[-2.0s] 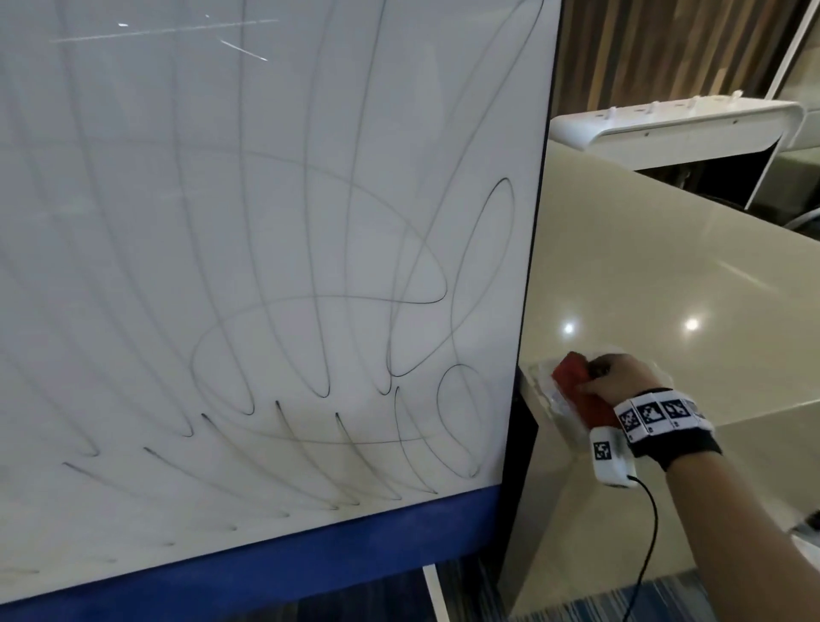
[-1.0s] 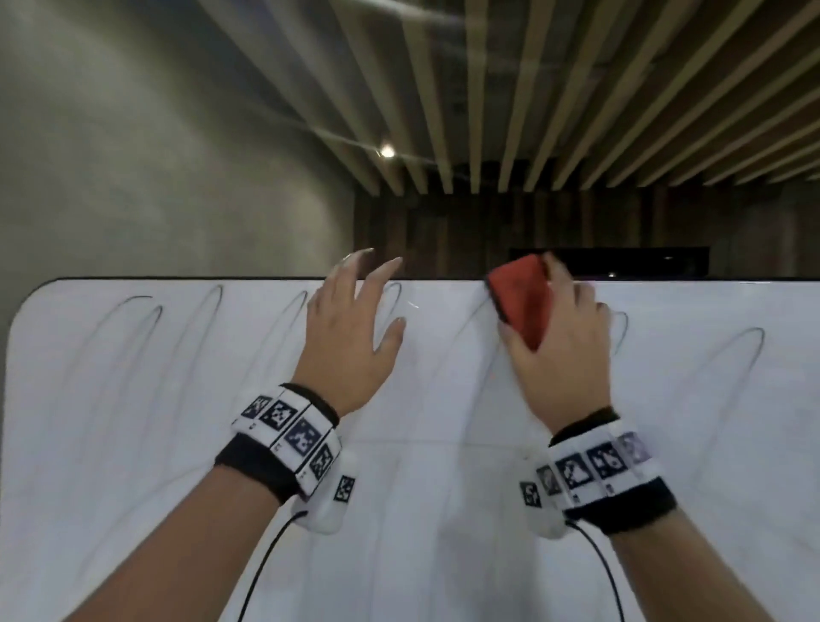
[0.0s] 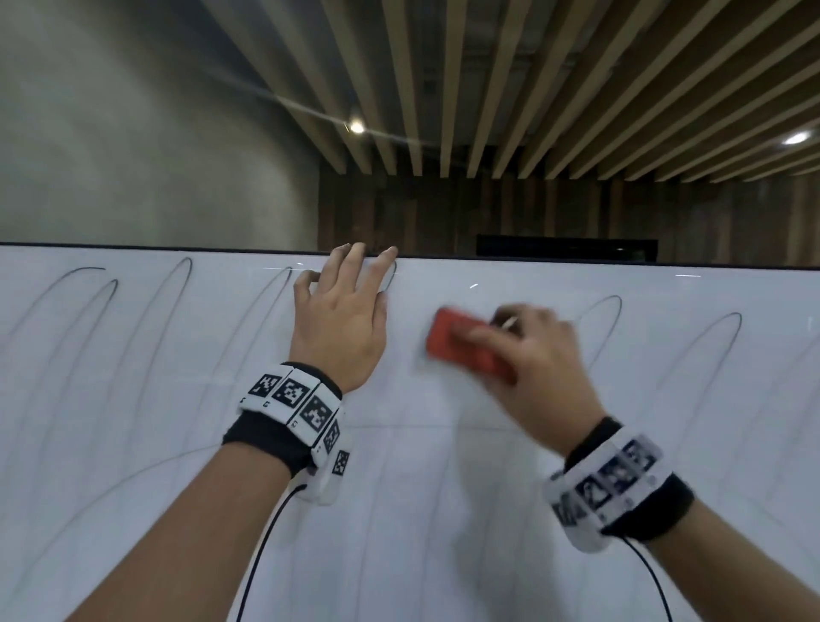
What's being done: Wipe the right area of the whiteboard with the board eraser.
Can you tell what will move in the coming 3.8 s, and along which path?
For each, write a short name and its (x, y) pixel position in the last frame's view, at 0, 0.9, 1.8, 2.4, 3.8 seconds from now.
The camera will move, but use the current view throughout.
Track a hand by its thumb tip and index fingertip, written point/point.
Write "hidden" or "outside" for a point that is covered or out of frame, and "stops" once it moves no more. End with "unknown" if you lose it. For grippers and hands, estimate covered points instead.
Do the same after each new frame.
red board eraser: (471, 346) (496, 347) (561, 333) (626, 317) (799, 315)
left hand: (377, 294)/(384, 252) (371, 301)/(382, 248) (404, 296)/(386, 250) (410, 300)/(386, 252) (536, 309)/(528, 253)
right hand: (474, 363)/(465, 327) (499, 370)/(491, 341) (572, 359)/(562, 322) (615, 347)/(629, 307) (772, 333)/(815, 295)

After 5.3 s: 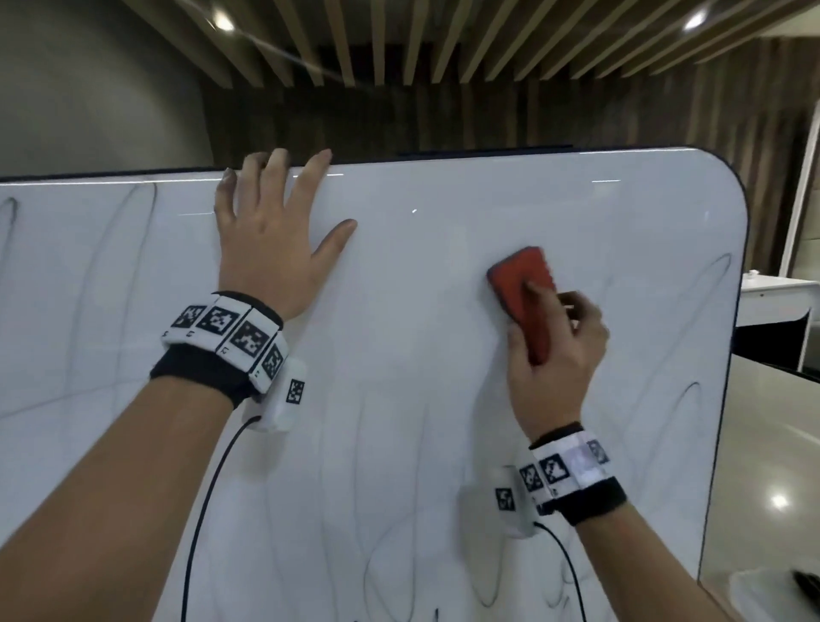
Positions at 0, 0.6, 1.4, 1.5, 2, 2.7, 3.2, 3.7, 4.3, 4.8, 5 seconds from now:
red board eraser: (528, 301) (674, 237) (742, 267) (686, 260) (540, 316) (639, 308) (589, 324) (675, 326) (628, 371) (595, 371) (695, 431)
left hand: (342, 216)/(312, 155) (452, 275)/(442, 211) (455, 277)/(438, 216) (455, 276)/(437, 215) (462, 278)/(439, 218) (443, 301)/(428, 243) (442, 307)/(428, 252) (449, 307)/(429, 254) (486, 345)/(470, 296) (496, 346)/(468, 301) (496, 349)/(467, 303)
right hand: (515, 328)/(529, 290) (649, 262)/(684, 221) (712, 275)/(758, 249) (659, 279)/(698, 244) (548, 344)/(551, 304) (616, 329)/(640, 297) (571, 352)/(587, 316) (645, 340)/(681, 314) (610, 390)/(636, 361) (587, 394)/(601, 363) (664, 441)/(696, 418)

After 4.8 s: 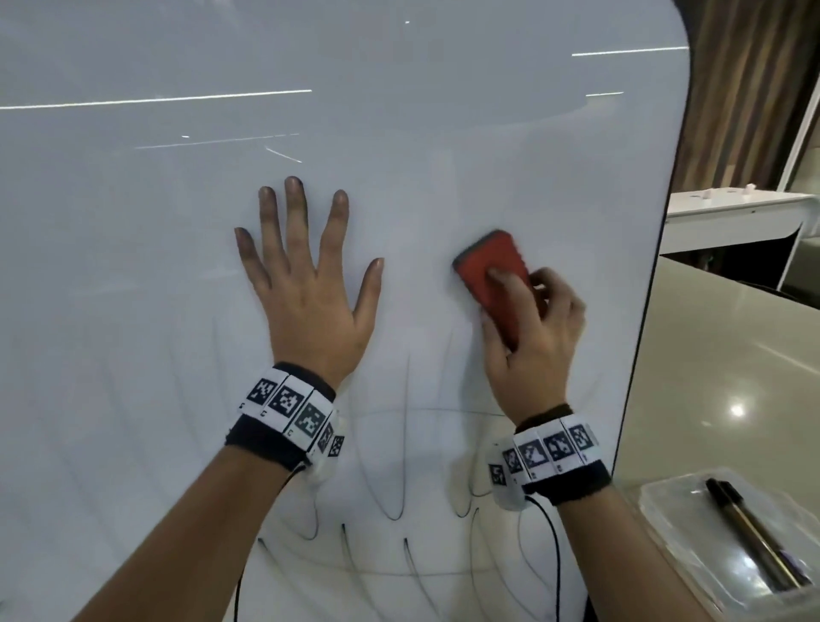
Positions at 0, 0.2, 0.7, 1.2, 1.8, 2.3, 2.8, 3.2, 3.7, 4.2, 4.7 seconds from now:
red board eraser: (500, 285) (612, 348) (624, 378) (629, 417) (588, 427) (545, 285) (503, 288) (427, 287) (370, 292) (299, 358) (284, 433)
left hand: (372, 256)/(333, 199) (372, 260)/(331, 201) (371, 271)/(334, 212) (371, 284)/(337, 224) (371, 292)/(340, 233) (329, 315)/(329, 259) (175, 332)/(133, 280) (181, 332)/(135, 280) (162, 336)/(133, 284) (145, 345)/(137, 293) (135, 354)/(139, 297)
right hand: (491, 312)/(505, 274) (579, 360)/(615, 334) (595, 384)/(635, 361) (606, 416)/(652, 404) (562, 427)/(609, 422) (514, 304)/(547, 271) (474, 315)/(500, 277) (422, 310)/(418, 274) (367, 318)/(358, 279) (315, 383)/(288, 359) (306, 450)/(270, 436)

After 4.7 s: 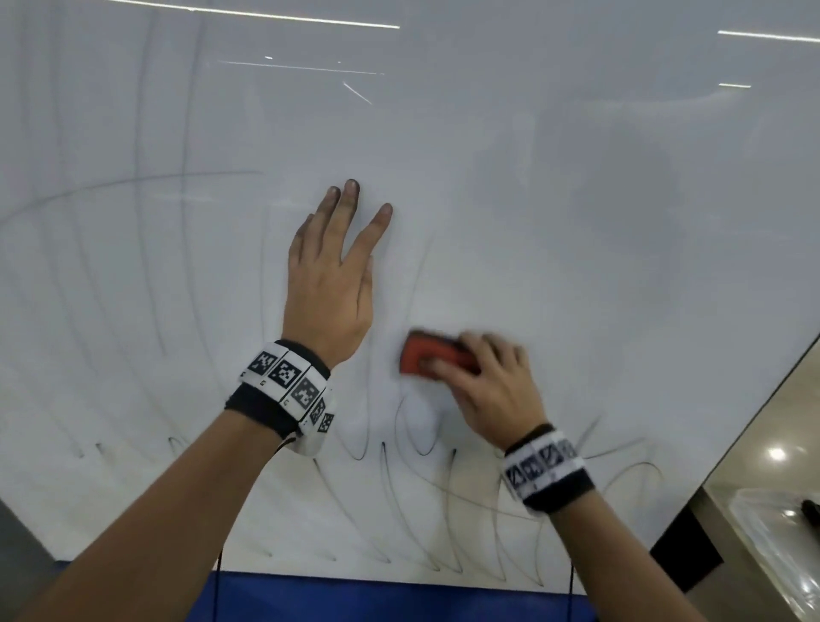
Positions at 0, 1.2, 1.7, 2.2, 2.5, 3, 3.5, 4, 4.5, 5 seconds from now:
red board eraser: (441, 357) (360, 287) (345, 382) (391, 410) (477, 356) (576, 335) (680, 338) (673, 400) (631, 419) (628, 426)
left hand: (361, 256)/(379, 206) (247, 279)/(261, 225) (247, 283)/(262, 229) (269, 276)/(260, 230) (329, 283)/(264, 234) (403, 327)/(389, 274) (406, 330)/(389, 282) (473, 360)/(472, 311) (474, 359)/(468, 311) (477, 364)/(466, 316)
right hand: (454, 376)/(433, 356) (372, 314)/(350, 286) (369, 398)/(339, 385) (411, 424)/(384, 416) (471, 378)/(472, 353) (551, 350)/(578, 326) (642, 352)/(686, 330) (639, 408)/(680, 390) (606, 428)/(641, 410) (601, 436)/(635, 419)

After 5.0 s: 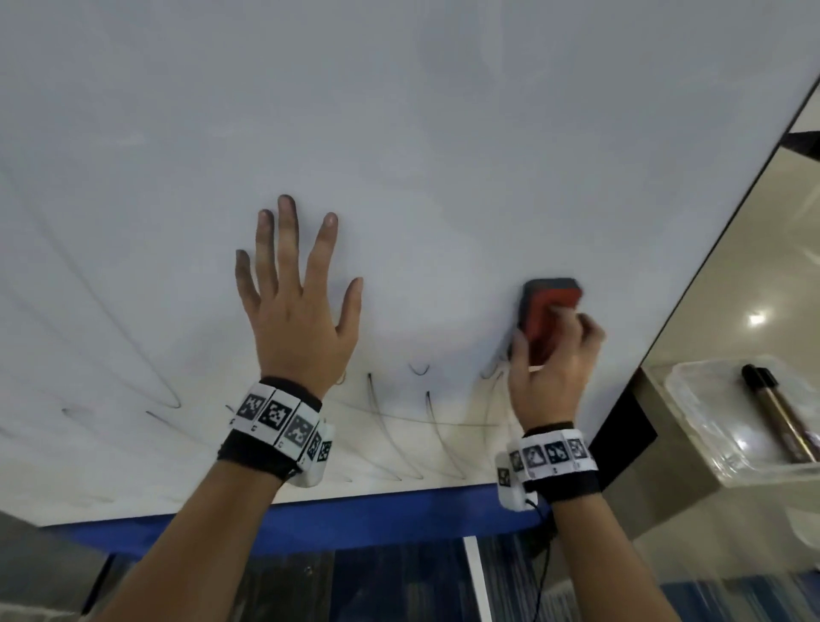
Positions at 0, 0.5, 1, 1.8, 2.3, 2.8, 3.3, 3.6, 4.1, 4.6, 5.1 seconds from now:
red board eraser: (546, 319) (567, 330) (512, 347) (565, 343) (535, 391) (553, 387) (560, 451) (567, 437) (550, 408) (540, 420) (510, 466)
left hand: (352, 277)/(322, 220) (414, 286)/(355, 226) (413, 289)/(355, 234) (423, 294)/(362, 246) (424, 301)/(372, 255) (424, 305)/(371, 265) (424, 314)/(372, 278) (425, 318)/(376, 281) (433, 327)/(384, 287) (436, 331)/(388, 290) (434, 340)/(392, 298)
right hand: (519, 335)/(552, 310) (541, 343)/(577, 323) (504, 369)/(513, 343) (538, 356)/(567, 336) (513, 404)/(536, 383) (531, 399)/(557, 385) (550, 444)/(580, 444) (554, 437)/(584, 440) (531, 410)/(562, 404) (526, 418)/(558, 416) (510, 454)/(532, 465)

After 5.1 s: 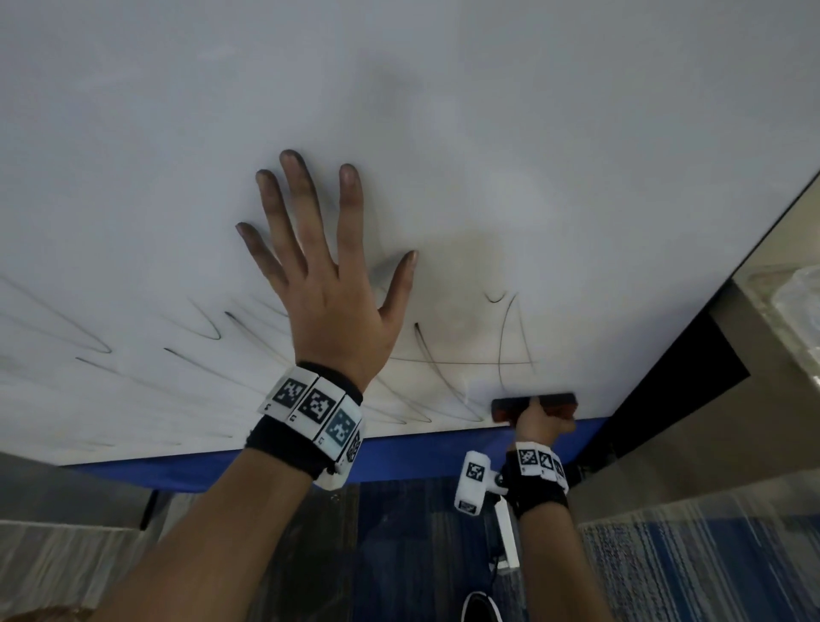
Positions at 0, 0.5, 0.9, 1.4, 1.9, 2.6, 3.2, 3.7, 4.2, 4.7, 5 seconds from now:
red board eraser: (534, 408) (540, 399) (513, 317) (470, 325) (481, 348) (446, 301) (384, 312) (445, 345) (479, 422) (490, 411) (495, 425)
left hand: (409, 248)/(337, 183) (410, 260)/(345, 194) (391, 277)/(353, 202) (202, 235)/(106, 161) (219, 248)/(142, 188) (215, 260)/(157, 198) (210, 262)/(157, 201) (221, 265)/(168, 208) (242, 273)/(181, 225) (258, 289)/(197, 242) (258, 298)/(199, 248)
right hand: (534, 395)/(562, 406) (531, 391)/(569, 396) (485, 333)/(522, 310) (443, 340)/(476, 321) (456, 358)/(497, 346) (416, 312)/(454, 289) (352, 320)/(380, 304) (420, 343)/(464, 331) (470, 417)/(502, 420) (479, 408)/(512, 411) (480, 415)/(497, 404)

